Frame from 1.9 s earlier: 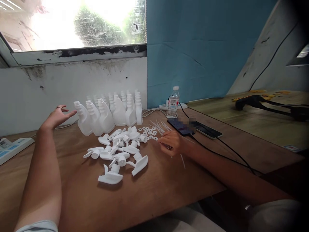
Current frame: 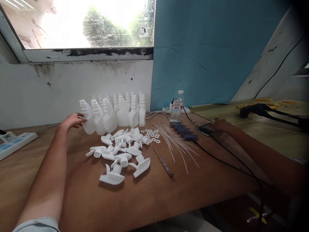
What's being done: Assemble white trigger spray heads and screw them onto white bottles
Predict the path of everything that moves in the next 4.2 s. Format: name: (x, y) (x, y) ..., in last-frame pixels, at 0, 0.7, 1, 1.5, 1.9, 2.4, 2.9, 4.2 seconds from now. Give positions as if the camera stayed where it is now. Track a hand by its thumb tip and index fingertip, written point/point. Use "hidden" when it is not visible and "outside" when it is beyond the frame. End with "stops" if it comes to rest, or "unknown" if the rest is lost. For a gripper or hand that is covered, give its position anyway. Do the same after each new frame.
white trigger spray head: (141, 166) (141, 166) (141, 166) (141, 166) (141, 166) (147, 172) (145, 171) (145, 170)
small white gasket ring: hidden hidden hidden hidden hidden (158, 141) (155, 142) (145, 162)
black smartphone with light edge: (205, 130) (193, 125) stops
left hand: (88, 120)/(84, 117) (88, 120)/(84, 117) (92, 123)/(83, 116) (94, 127)/(89, 123) (128, 139)/(125, 136) (147, 178)/(151, 164) (144, 174)/(147, 163) (146, 174)/(146, 170)
right hand: (207, 124)/(211, 122) (187, 121)/(187, 115) (193, 97)/(195, 93) (161, 121)/(160, 121) (154, 152)/(155, 156) (157, 139)/(158, 141) (155, 143)/(158, 144) (151, 171)/(142, 165)

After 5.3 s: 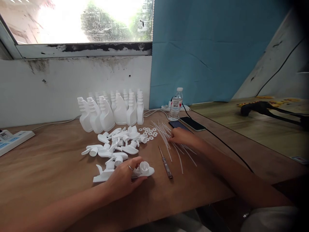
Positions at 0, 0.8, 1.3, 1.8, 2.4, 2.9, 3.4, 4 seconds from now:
white plastic bottle: (85, 116) (85, 116) (85, 116) (85, 116) (85, 116) (85, 116) (85, 116) (88, 127)
white trigger spray head: (143, 170) (144, 171) (145, 170) (145, 171) (145, 171) (141, 173) (143, 164) (173, 129)
thin translucent dip tube: (171, 139) (170, 131) (167, 133) (159, 134) (136, 150) (139, 141) (126, 116) (135, 119)
left hand: (143, 176)/(142, 162) (143, 176)/(145, 161) (144, 176)/(146, 160) (144, 176)/(146, 160) (144, 176)/(145, 162) (110, 134)/(111, 133) (90, 128)/(85, 126) (80, 139)/(73, 131)
right hand: (168, 139)/(175, 141) (153, 148)/(151, 151) (147, 157)/(147, 160) (146, 159)/(148, 163) (143, 165)/(152, 168) (146, 179)/(144, 171) (147, 169)/(142, 152) (171, 124)/(168, 120)

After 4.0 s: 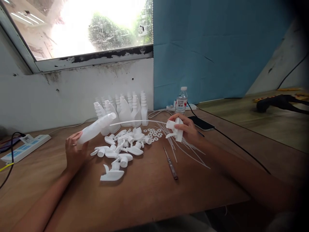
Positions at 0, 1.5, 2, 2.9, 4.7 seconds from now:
white plastic bottle: (95, 130) (109, 134) (142, 148) (142, 149) (127, 156)
white trigger spray head: (176, 130) (167, 134) (157, 106) (135, 113) (130, 116)
thin translucent dip tube: (138, 121) (146, 128) hidden hidden hidden
left hand: (88, 141)/(82, 134) (96, 144)/(93, 136) (139, 168)/(132, 165) (134, 117)/(134, 110) unknown
right hand: (173, 124)/(170, 121) (166, 129)/(162, 126) (162, 92)/(154, 105) (138, 126)/(133, 117) (130, 129)/(131, 128)

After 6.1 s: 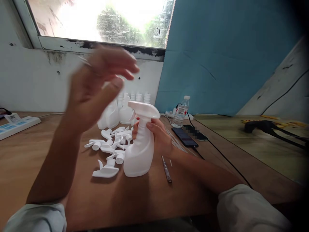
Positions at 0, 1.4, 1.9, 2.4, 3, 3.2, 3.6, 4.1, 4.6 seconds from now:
white plastic bottle: hidden hidden hidden hidden hidden (150, 129) (49, 96) (47, 112) (45, 112)
white trigger spray head: (144, 110) hidden hidden hidden hidden (192, 81) (35, 62) (33, 88) (27, 87)
left hand: (131, 89)/(141, 76) (144, 112)/(146, 110) (144, 114)/(149, 106) (120, 139)/(129, 131) (135, 149)/(139, 138) unknown
right hand: (147, 124)/(140, 121) (143, 141)/(133, 135) (138, 138)/(134, 135) (137, 137)/(133, 136) (168, 112)/(165, 108) (180, 100)/(165, 82) (216, 75)/(216, 56) (217, 77)/(218, 59) (210, 80)/(209, 64)

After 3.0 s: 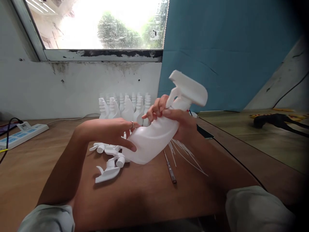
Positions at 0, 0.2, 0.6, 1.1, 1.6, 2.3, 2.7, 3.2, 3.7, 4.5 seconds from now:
white plastic bottle: (151, 139) (142, 130) (55, 105) (54, 119) (52, 119) (55, 120) stops
white trigger spray head: hidden (182, 82) (41, 75) (41, 98) (35, 98) (39, 97) stops
white trigger spray head: hidden hidden (136, 150) (136, 150) (136, 150) (136, 150) (137, 150) (142, 156) stops
small white gasket ring: hidden hidden hidden hidden hidden hidden (154, 142) (155, 144) (141, 152) (144, 153)
right hand: (163, 112)/(161, 109) (173, 101)/(159, 85) (209, 74)/(207, 55) (212, 75)/(210, 58) (205, 78)/(202, 63) (158, 121)/(156, 121) (155, 146)/(153, 146) (155, 146)/(155, 146) (148, 156)/(141, 155) (151, 157)/(145, 158)

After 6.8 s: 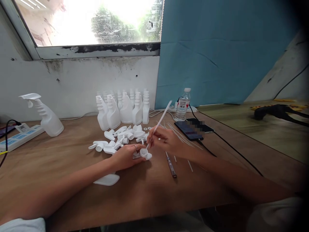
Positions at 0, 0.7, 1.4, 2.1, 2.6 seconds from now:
thin translucent dip tube: (160, 122) (164, 124) (163, 132) (148, 121) (148, 123)
right hand: (152, 139)/(151, 140) (147, 142)/(147, 145) (147, 147)/(146, 151) (144, 145)/(147, 148) (144, 146)/(145, 150)

